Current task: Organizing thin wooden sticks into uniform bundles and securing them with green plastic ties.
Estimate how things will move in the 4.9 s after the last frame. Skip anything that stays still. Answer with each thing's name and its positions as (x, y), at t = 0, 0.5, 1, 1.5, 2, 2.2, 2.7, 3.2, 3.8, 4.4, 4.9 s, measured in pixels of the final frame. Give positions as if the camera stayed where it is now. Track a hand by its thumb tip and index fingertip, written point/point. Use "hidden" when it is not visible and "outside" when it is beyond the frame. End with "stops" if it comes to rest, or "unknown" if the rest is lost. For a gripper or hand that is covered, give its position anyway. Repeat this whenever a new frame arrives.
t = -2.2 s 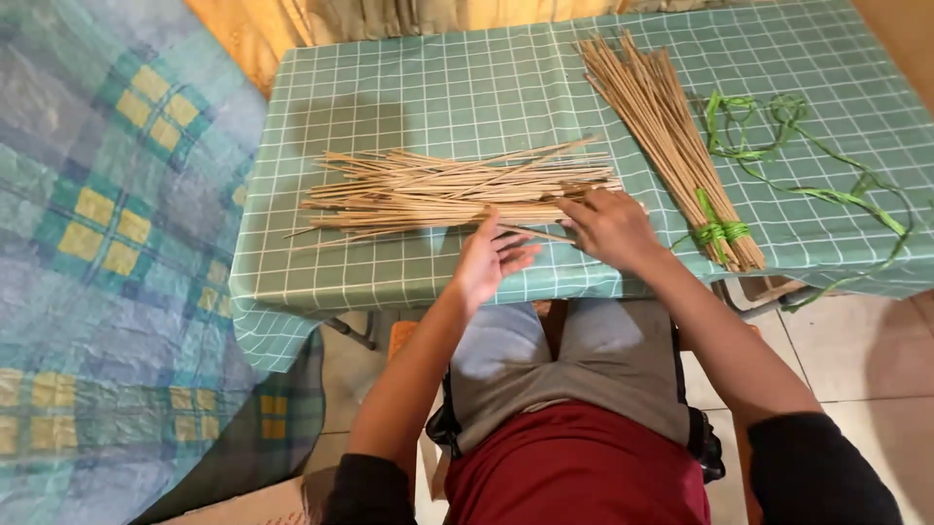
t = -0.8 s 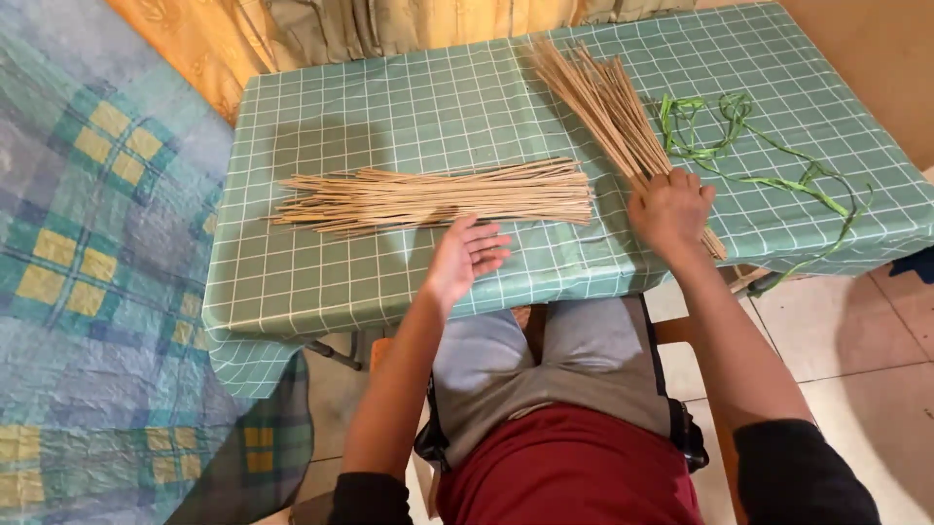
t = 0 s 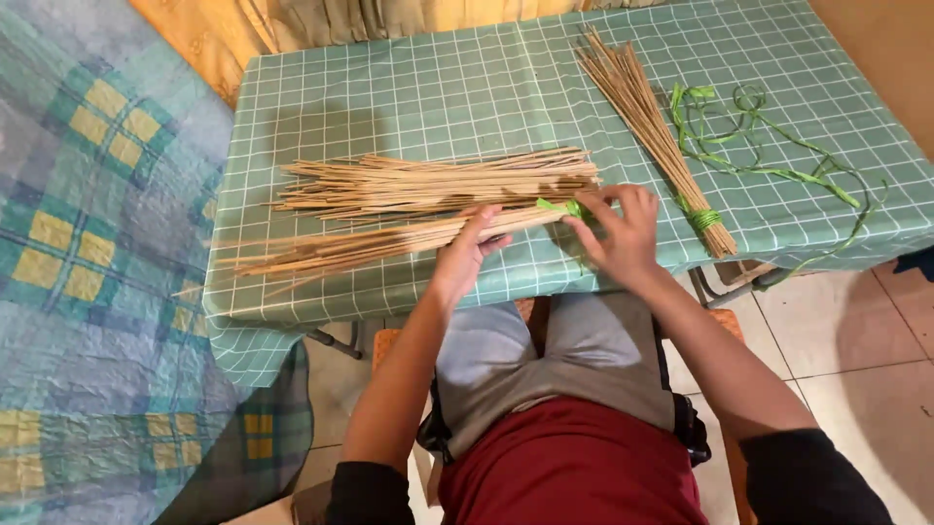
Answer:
bundle of wooden sticks: (423, 236) (412, 249) (414, 249) (414, 256) (414, 257) (409, 246) (406, 239) (431, 240) (417, 231) (422, 237) (435, 236)
green plastic tie: (566, 209) (569, 207) (568, 205) (575, 209) (581, 210) (578, 210) (573, 183) (581, 183) (676, 150) (684, 95) (684, 95)
left hand: (488, 213)/(494, 207) (505, 224)/(507, 218) (503, 223)/(507, 216) (516, 221)/(520, 213) (518, 223)/(521, 214) (502, 216)/(506, 211) (478, 204)/(484, 199) (494, 217)/(501, 211) (458, 205)/(465, 201) (474, 215)/(479, 210) (496, 219)/(502, 214)
right hand: (569, 215)/(577, 194) (579, 215)/(581, 213) (569, 219)/(580, 198) (591, 218)/(592, 213) (594, 221)/(591, 221) (591, 225)/(584, 224) (610, 192)/(625, 187) (584, 213)/(601, 183) (701, 139)/(704, 133) (705, 147)/(800, 83) (534, 239)/(523, 201)

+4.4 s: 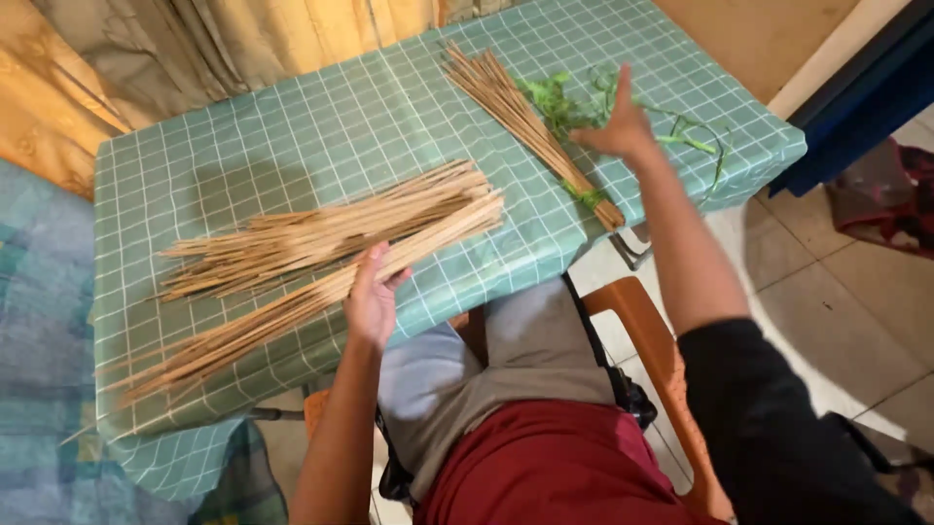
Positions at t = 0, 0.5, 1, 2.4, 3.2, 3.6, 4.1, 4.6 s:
bundle of wooden sticks: (318, 296) (329, 293) (335, 261) hidden hidden hidden hidden hidden
bundle of wooden sticks: (534, 136) (534, 136) (534, 136) (518, 135) (324, 279) (316, 278) (302, 270) (311, 299)
green plastic tie: (590, 197) (590, 197) (590, 197) hidden (469, 234) (458, 224) stops
left hand: (375, 255)/(379, 248) (397, 253)/(404, 246) (384, 242)/(400, 241) (394, 254)/(413, 266) (370, 245)/(387, 240) (344, 243)/(366, 244) (393, 251)/(381, 242) (413, 249)/(404, 247)
right hand: (571, 136)/(631, 62) (429, 269)/(406, 235) (413, 255)/(411, 234) (560, 185)/(577, 180) (450, 245)/(461, 204) (463, 238)/(463, 207) (471, 233)/(466, 212) (477, 226)/(466, 224)

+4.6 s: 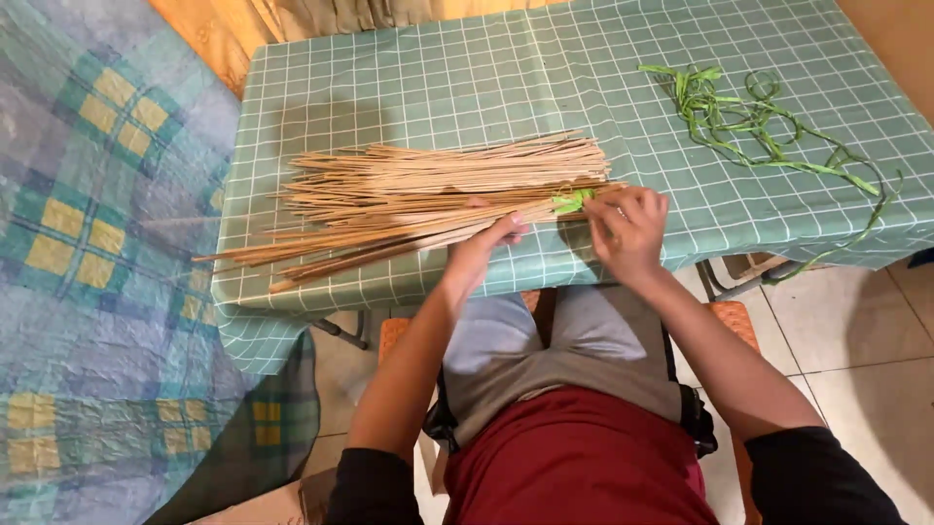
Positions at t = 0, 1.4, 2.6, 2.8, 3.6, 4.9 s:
bundle of wooden sticks: (420, 233) (425, 244) (447, 227) (449, 226) (451, 223) (479, 204)
green plastic tie: (571, 201) (586, 202) (611, 176) (607, 165) (653, 161) (653, 161)
left hand: (521, 214)/(511, 210) (538, 222)/(532, 209) (499, 219)/(501, 209) (496, 210)/(498, 201) (469, 210)/(470, 205) (538, 223)/(539, 257)
right hand: (593, 208)/(585, 203) (601, 216)/(601, 211) (624, 179)/(625, 169) (648, 150)/(652, 144) (790, 84)/(876, 74) (557, 229)/(545, 203)

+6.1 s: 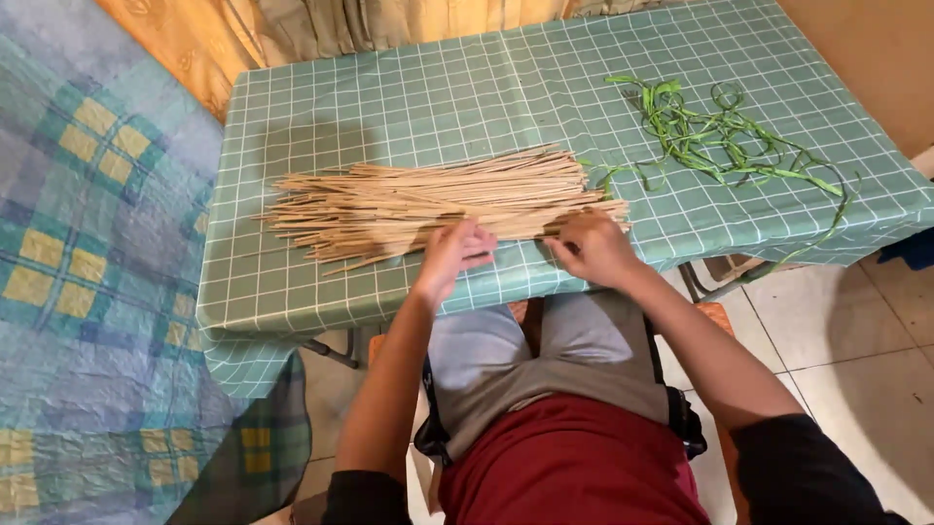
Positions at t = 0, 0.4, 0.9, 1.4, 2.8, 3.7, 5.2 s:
loose pile of wooden sticks: (442, 204) (438, 190) (436, 183) (429, 191) stops
left hand: (476, 219)/(487, 237) (464, 214)/(472, 215) (451, 210)/(453, 204) (452, 213)/(458, 214) (459, 212)/(474, 208) (468, 224)/(474, 230) (477, 242)/(485, 241)
right hand: (547, 240)/(564, 252) (548, 240)/(545, 217) (549, 242)/(547, 220) (548, 242)/(547, 220) (566, 199)/(559, 194) (564, 201)/(551, 191) (592, 230)/(587, 214)

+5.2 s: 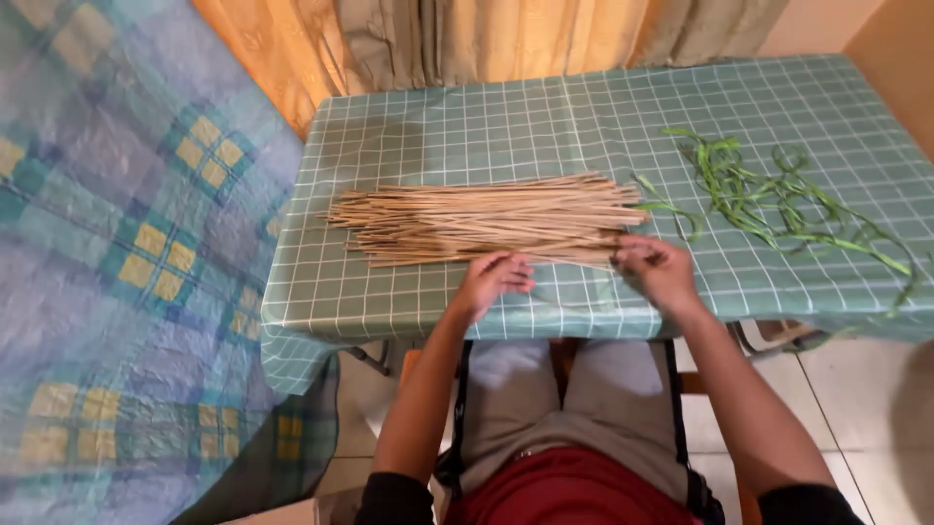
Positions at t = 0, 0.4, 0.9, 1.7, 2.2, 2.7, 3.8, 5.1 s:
small bunch of wooden sticks: (511, 245) (520, 237) (524, 204) (474, 146) (497, 148) (496, 156) (493, 152) (500, 159)
single thin wooden stick: hidden hidden hidden hidden (478, 264) (565, 143) hidden hidden
left hand: (516, 259)/(523, 258) (511, 257)/(520, 263) (511, 246)/(523, 259) (495, 234)/(511, 247) (495, 236)/(525, 242) (501, 237)/(525, 240) (497, 231)/(515, 246) (517, 242)/(531, 266)
right hand: (627, 256)/(623, 241) (656, 222)/(657, 222) (675, 212)/(679, 214) (556, 274)/(549, 258) (597, 269)/(587, 255) (626, 249)/(615, 223) (565, 282)/(565, 260) (530, 326)/(532, 313)

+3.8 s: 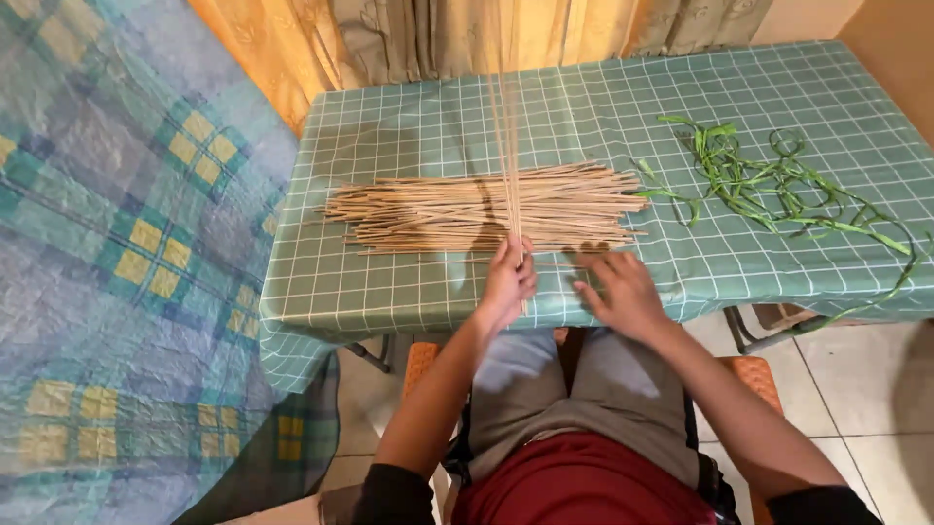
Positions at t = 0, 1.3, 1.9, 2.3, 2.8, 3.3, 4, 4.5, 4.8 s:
small bunch of wooden sticks: (509, 153) (516, 160) (529, 160) (513, 146) (510, 145) (505, 140) (537, 161) (468, 164) (517, 162)
single thin wooden stick: hidden hidden hidden hidden (496, 254) (596, 154) hidden hidden hidden
left hand: (512, 232)/(529, 248) (531, 244)/(544, 268) (521, 243)/(551, 266) (515, 242)/(541, 255) (514, 238)/(541, 251) (510, 237)/(540, 251) (540, 248)/(556, 270) (490, 238)/(518, 254) (528, 245)/(547, 267)
right hand: (578, 285)/(579, 263) (542, 329)/(545, 316) (544, 332)/(550, 302) (597, 273)/(598, 246) (625, 265)/(622, 255) (649, 243)/(642, 237) (540, 309)/(545, 308) (541, 331)/(557, 320) (555, 313)/(567, 307)

